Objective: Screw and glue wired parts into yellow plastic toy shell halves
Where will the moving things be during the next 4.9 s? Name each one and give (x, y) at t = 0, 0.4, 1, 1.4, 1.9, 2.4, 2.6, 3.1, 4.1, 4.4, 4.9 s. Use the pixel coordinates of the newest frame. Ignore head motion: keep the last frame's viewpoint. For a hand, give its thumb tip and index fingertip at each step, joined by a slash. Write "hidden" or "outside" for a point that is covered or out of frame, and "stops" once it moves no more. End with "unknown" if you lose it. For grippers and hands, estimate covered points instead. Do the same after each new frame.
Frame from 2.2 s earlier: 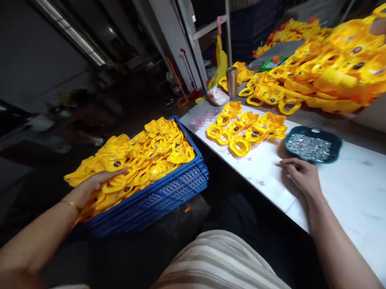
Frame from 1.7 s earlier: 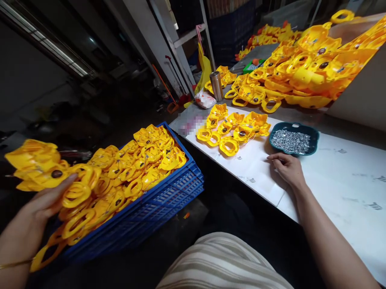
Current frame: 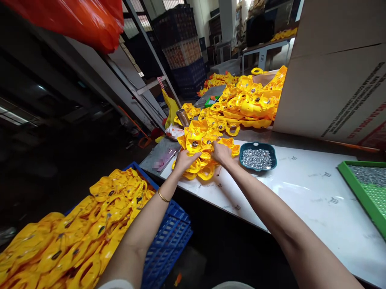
yellow toy shell half with handle: hidden (178, 137) (280, 194) (279, 200) (286, 194) stops
yellow toy shell half with handle: hidden (215, 130) (336, 220) (340, 220) (341, 216) (355, 216) (355, 216) (355, 216) (339, 215) (336, 216) (343, 221)
small round wired speaker: hidden (214, 130) (328, 216) (331, 216) (333, 215) (350, 218) (354, 221) (343, 218) (323, 217) (321, 215) (322, 218)
small round wired speaker: hidden (181, 145) (277, 195) (276, 200) stops
left hand: (201, 153)/(198, 152) (190, 155)/(189, 158) (284, 210)/(274, 221) (279, 211)/(259, 211) (332, 225)/(329, 212) (357, 212)/(344, 214) (361, 216)/(345, 217) (332, 225)/(328, 218) (321, 235)/(316, 228) (321, 233)/(316, 227) (317, 231)/(312, 227)
right hand: (214, 152)/(213, 146) (225, 147)/(221, 137) (354, 263)/(349, 245) (353, 235)/(348, 229) (350, 219)/(345, 224) (365, 228)/(366, 221) (352, 231)/(355, 219) (346, 223)/(344, 217) (331, 224)/(328, 217) (329, 221)/(324, 216) outside

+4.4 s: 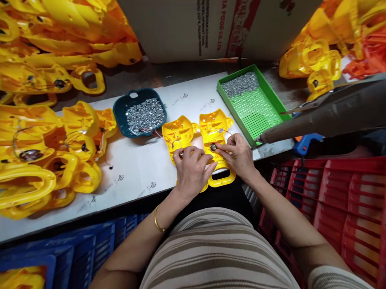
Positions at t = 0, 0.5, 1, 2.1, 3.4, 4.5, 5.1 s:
left hand: (215, 162)/(212, 159) (212, 163)/(210, 161) (226, 159)/(227, 154) (219, 188)/(215, 171) (212, 181)/(206, 170) (183, 163)/(181, 158) (175, 164)/(172, 156)
right hand: (218, 148)/(215, 145) (251, 154)/(250, 146) (229, 165)/(229, 165) (222, 158)/(219, 157) (225, 161)/(222, 155) (187, 165)/(189, 157) (189, 162)/(189, 156)

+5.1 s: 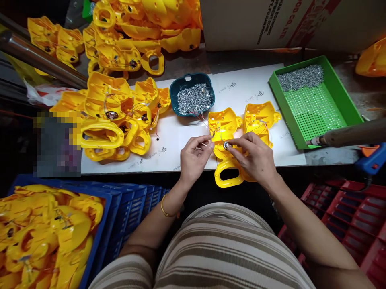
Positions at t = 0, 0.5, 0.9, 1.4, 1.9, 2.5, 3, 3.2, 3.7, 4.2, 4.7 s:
yellow toy shell half with handle: (226, 147) (224, 146) (222, 146) (222, 147) (221, 141) (225, 140) (226, 141) (223, 139) (222, 144) (220, 145) (217, 144)
small round wired speaker: (227, 145) (222, 147) stops
left hand: (217, 145)/(213, 138) (220, 155)/(212, 129) (221, 151)/(211, 131) (214, 143)/(204, 131) (216, 132)/(218, 129) (224, 137)/(224, 136) (227, 136)/(225, 137) (223, 138)/(223, 134) (223, 172)/(216, 166) (218, 169)/(214, 169) (219, 167)/(209, 168)
right hand: (228, 147)/(228, 142) (222, 147)/(224, 146) (224, 149)/(223, 146) (227, 149)/(225, 146) (224, 132)/(225, 116) (236, 131)/(233, 128) (235, 133)/(232, 134) (233, 142)/(229, 140) (226, 156)/(224, 156) (225, 165)/(220, 158) (225, 155)/(221, 146)

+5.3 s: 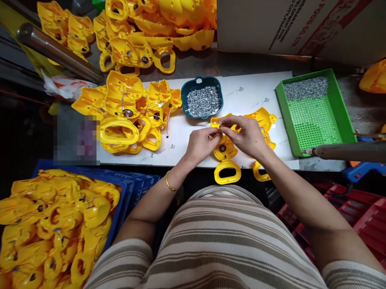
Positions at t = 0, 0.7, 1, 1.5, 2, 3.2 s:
grey hanging electric screwdriver: (350, 151) (350, 151) (350, 151) (350, 151) (350, 151) outside
left hand: (219, 135)/(222, 136) (220, 137)/(219, 130) (233, 138)/(236, 128) (233, 138)/(235, 134) stops
right hand: (223, 128)/(220, 124) (232, 134)/(231, 134) (236, 135)/(237, 139) (237, 135)/(238, 140) (351, 181)/(348, 159) outside

